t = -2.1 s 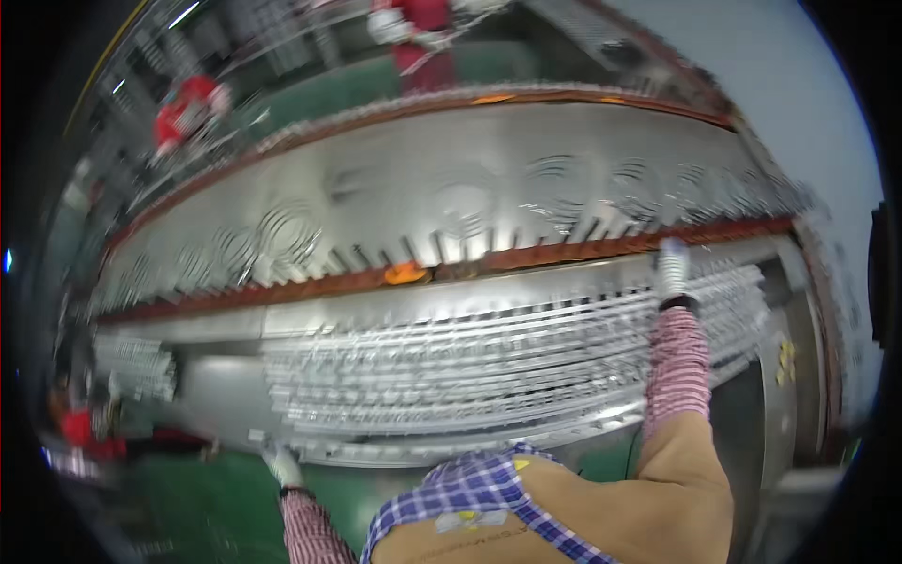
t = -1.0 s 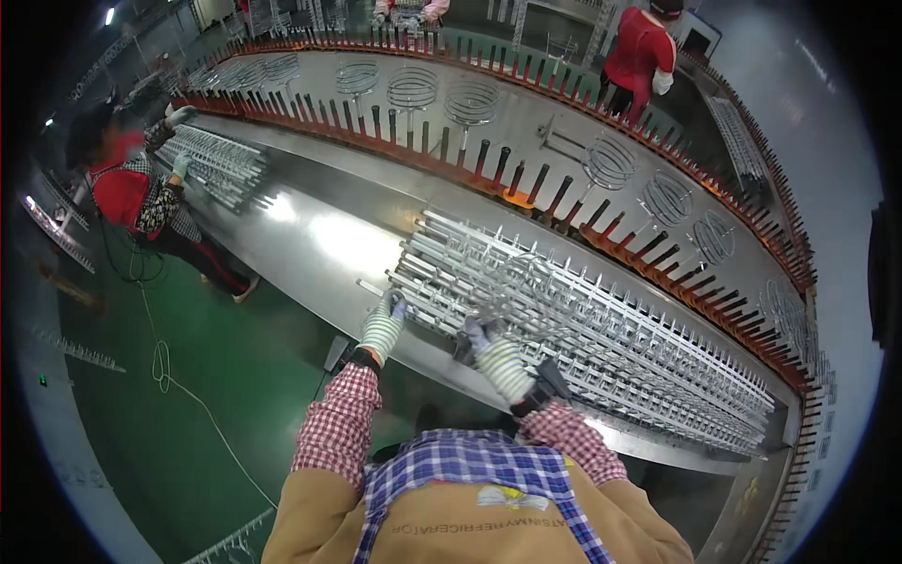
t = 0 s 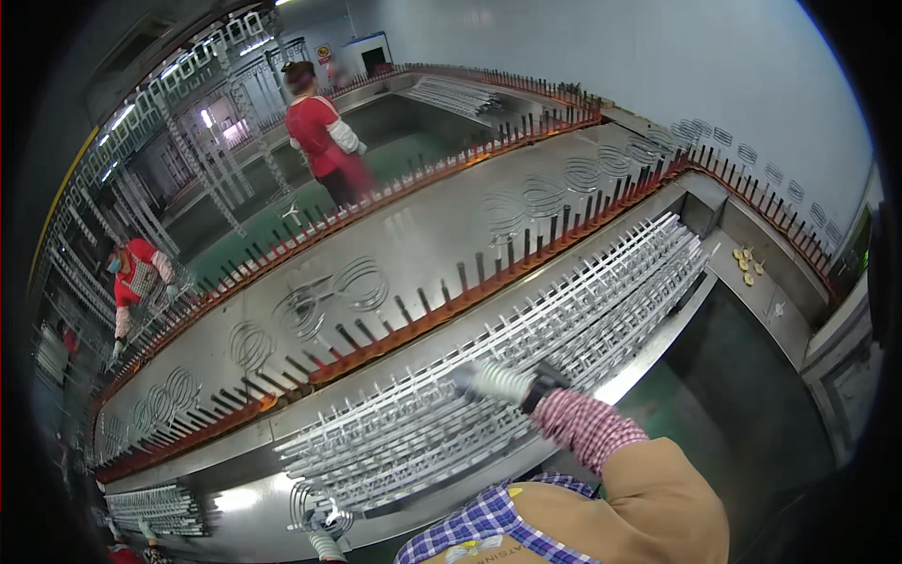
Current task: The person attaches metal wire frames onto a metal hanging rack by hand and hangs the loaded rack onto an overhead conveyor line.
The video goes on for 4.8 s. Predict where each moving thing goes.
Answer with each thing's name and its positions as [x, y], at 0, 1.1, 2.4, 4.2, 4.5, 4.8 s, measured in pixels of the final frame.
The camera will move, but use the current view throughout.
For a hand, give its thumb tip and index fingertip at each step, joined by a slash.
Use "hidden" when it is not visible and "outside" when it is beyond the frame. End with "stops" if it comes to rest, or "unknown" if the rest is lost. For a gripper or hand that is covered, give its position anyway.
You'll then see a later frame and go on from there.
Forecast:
long metal hanging rack with pegs: [521, 444] [532, 439] [525, 434] [544, 434] [529, 431] [525, 428]
round wire frame: [318, 508] [321, 515] [330, 478] [318, 526] [304, 492] [309, 490]
round wire frame: hidden [618, 183] [432, 441] [371, 510] [383, 475] [394, 459]
round wire frame: hidden hidden hidden [627, 182] [549, 312] [517, 392]
left hand: [313, 510]/[311, 506] [353, 518]/[347, 516] [367, 494]/[350, 489] [418, 496]/[407, 493] [423, 475]/[414, 476] [429, 467]/[416, 462]
right hand: [452, 381]/[450, 383] [573, 210]/[574, 212] [446, 470]/[445, 451] [602, 207]/[602, 213] [549, 344]/[554, 354] [514, 437]/[506, 428]

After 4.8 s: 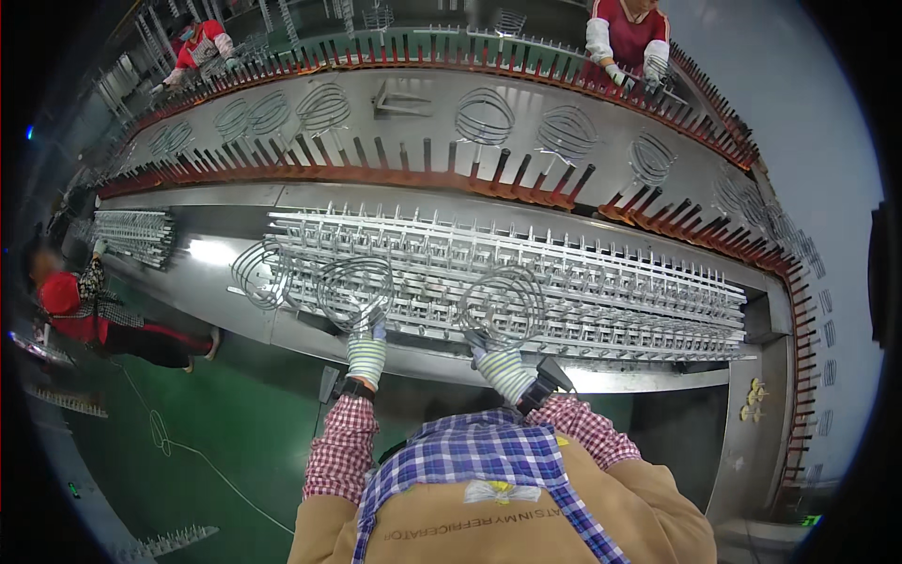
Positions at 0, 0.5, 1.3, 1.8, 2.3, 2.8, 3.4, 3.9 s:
long metal hanging rack with pegs: [486, 345] [496, 341] [538, 366] [533, 386] [524, 353] [510, 340] [544, 346] [527, 352]
round wire frame: [264, 275] [255, 270] [275, 275] [290, 265] [304, 257] [291, 247] [314, 236] [320, 253]
round wire frame: [355, 292] [349, 285] [340, 299] [351, 291] [367, 275] [368, 267] [380, 258] [382, 270]
round wire frame: [503, 306] [471, 300] [401, 321] [413, 329] [439, 303] [460, 287] [443, 279] [423, 293]
round wire frame: hidden hidden [781, 228] [740, 210] [725, 250] [592, 306] [513, 305] [442, 323]
left hand: [379, 319]/[373, 307] [383, 318]/[378, 300] [394, 345]/[383, 339] [423, 340]/[414, 336] [446, 337]/[437, 318] [458, 321]/[452, 314] [443, 318]/[427, 307] [462, 334]/[442, 324]
right hand: [469, 345]/[470, 332] [470, 348]/[479, 345] [708, 253]/[706, 253] [718, 224]/[717, 225] [683, 263]/[675, 271] [556, 343]/[559, 338] [653, 315]/[641, 306] [733, 270]/[731, 270]

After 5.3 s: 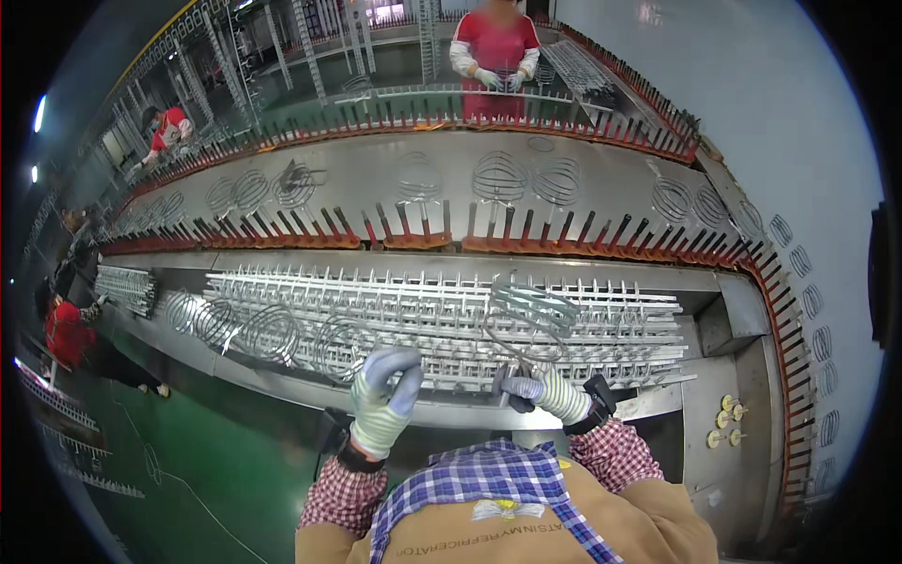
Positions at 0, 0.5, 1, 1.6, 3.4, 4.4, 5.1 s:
long metal hanging rack with pegs: [423, 384] [423, 384] [423, 384] [423, 384] [414, 392] [416, 419] [407, 420]
round wire frame: [183, 313] [183, 313] [183, 313] [183, 313] [186, 302] [188, 309] [200, 304]
round wire frame: [271, 334] [271, 334] [271, 334] [271, 334] [272, 328] [253, 341] [264, 334]
round wire frame: [345, 348] [345, 348] [345, 348] [345, 348] [354, 349] [316, 363] [324, 355]
round wire frame: [530, 321] [482, 376] [457, 375] [443, 384] [489, 364] [406, 393] [408, 393]
round wire frame: hidden hidden hidden hidden hidden [653, 204] [581, 184]
left hand: [416, 372]/[413, 361] [418, 381]/[425, 360] [384, 374]/[394, 364] [362, 378]/[383, 363] [366, 394]/[356, 381] [387, 409]/[370, 402] [440, 411]/[436, 405]
right hand: [507, 385]/[501, 387] [470, 441]/[469, 442] [450, 447]/[453, 454] [436, 451]/[438, 455] [459, 397]/[465, 381] [613, 260]/[614, 258] [546, 238]/[550, 247]

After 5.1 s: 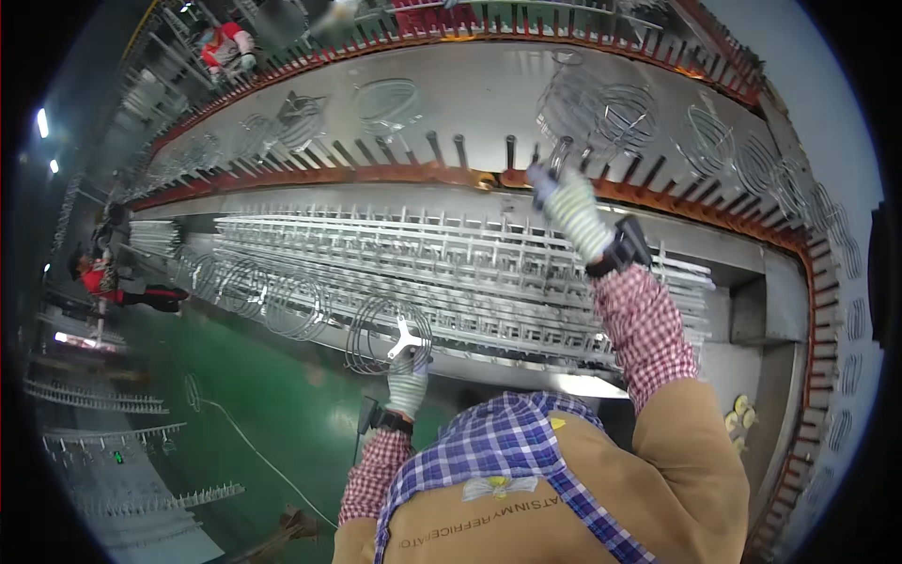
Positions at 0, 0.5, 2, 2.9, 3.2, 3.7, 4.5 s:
long metal hanging rack with pegs: [395, 360] [419, 346] [419, 354] [330, 335] [344, 318] [304, 346] [126, 444]
round wire frame: [189, 271] [173, 285] hidden [140, 305] [141, 294] hidden hidden
round wire frame: [210, 279] [197, 288] [204, 283] [173, 308] [175, 294] hidden hidden
round wire frame: [245, 289] [244, 292] [239, 294] [219, 300] [226, 281] hidden hidden
round wire frame: [389, 336] [409, 314] [361, 331] [304, 303] [324, 280] hidden hidden
round wire frame: [578, 110] [555, 320] [486, 346] [406, 319] [440, 307] [274, 287] hidden
round wire frame: hidden hidden [680, 236] [549, 331] [579, 322] [378, 114] hidden
left hand: [420, 355]/[417, 348] [429, 353]/[435, 336] [407, 339]/[403, 338] [321, 315]/[337, 303] [302, 305]/[320, 291] [280, 357]/[286, 356] [251, 498]/[255, 491]
right hand: [532, 174]/[539, 182] [520, 362]/[528, 339] [636, 281]/[627, 253] [616, 365]/[625, 351] [638, 359]/[655, 345] [382, 279]/[379, 250] [169, 484]/[167, 479]

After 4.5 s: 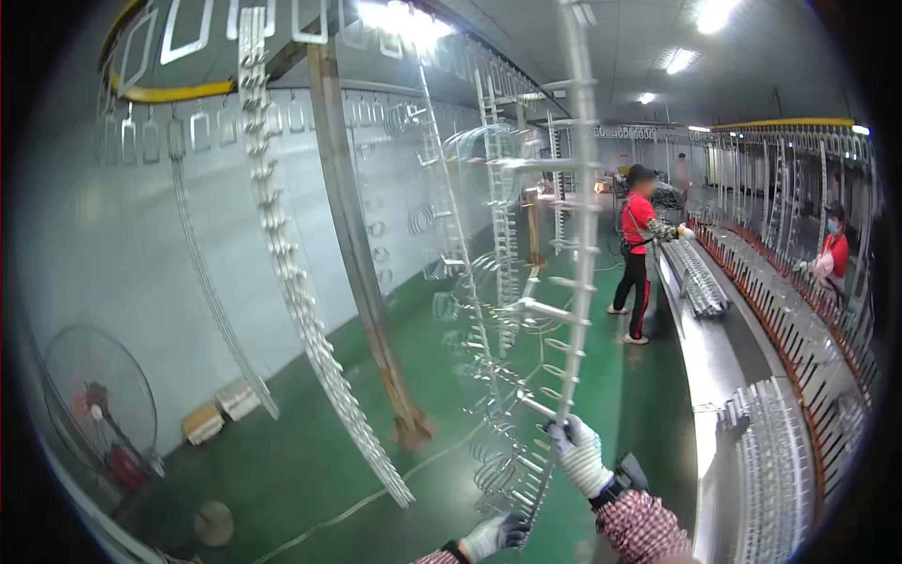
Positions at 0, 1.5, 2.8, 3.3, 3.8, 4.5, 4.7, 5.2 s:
long metal hanging rack with pegs: [578, 331] [334, 278] hidden hidden hidden hidden hidden hidden
long metal hanging rack with pegs: hidden hidden [501, 242] [764, 332] [795, 476] [752, 512] [737, 520] [742, 483]
left hand: [515, 514]/[527, 520] [528, 413]/[533, 417] [522, 257]/[527, 263] [659, 319]/[652, 339] [730, 347]/[741, 340] [758, 416]/[762, 422] [744, 421]/[749, 425] [750, 441]/[750, 445]
right hand: [559, 428]/[561, 422] [558, 366]/[552, 364] [629, 313]/[632, 318] [701, 301]/[696, 297] [805, 435]/[802, 432] [761, 551]/[752, 556] [749, 557]/[740, 558] outside

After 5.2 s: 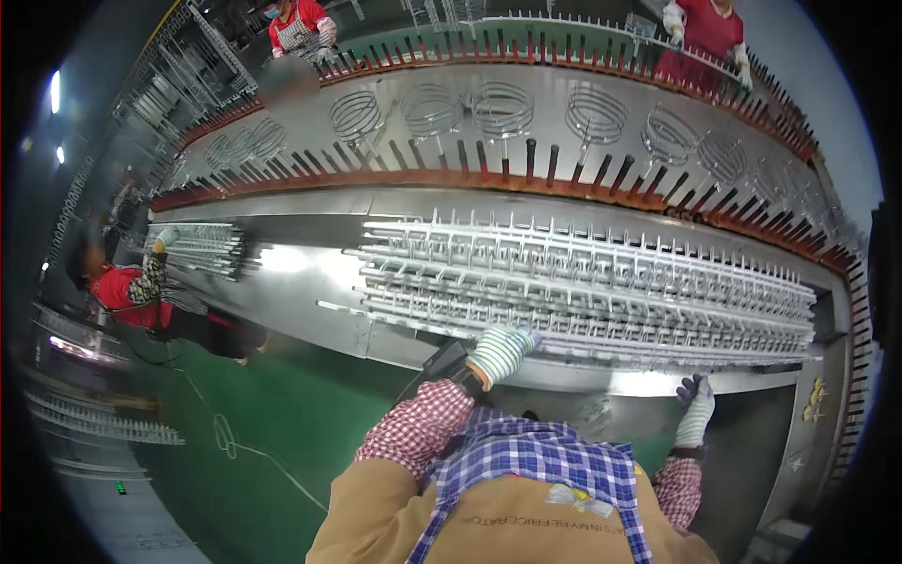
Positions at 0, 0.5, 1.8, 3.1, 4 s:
long metal hanging rack with pegs: [578, 360] [568, 357] [546, 364] [551, 367] [623, 386]
round wire frame: hidden hidden [319, 354] [406, 287] [340, 319]
round wire frame: hidden hidden [680, 154] [541, 315] [420, 354]
left hand: [524, 345]/[527, 340] [488, 275]/[490, 257] [364, 338]/[364, 338] [420, 322]/[419, 318] [406, 355]/[392, 341]
right hand: [707, 375]/[696, 374] [593, 354]/[604, 346] [705, 195]/[704, 198] [509, 353]/[514, 341] [741, 229]/[744, 227]

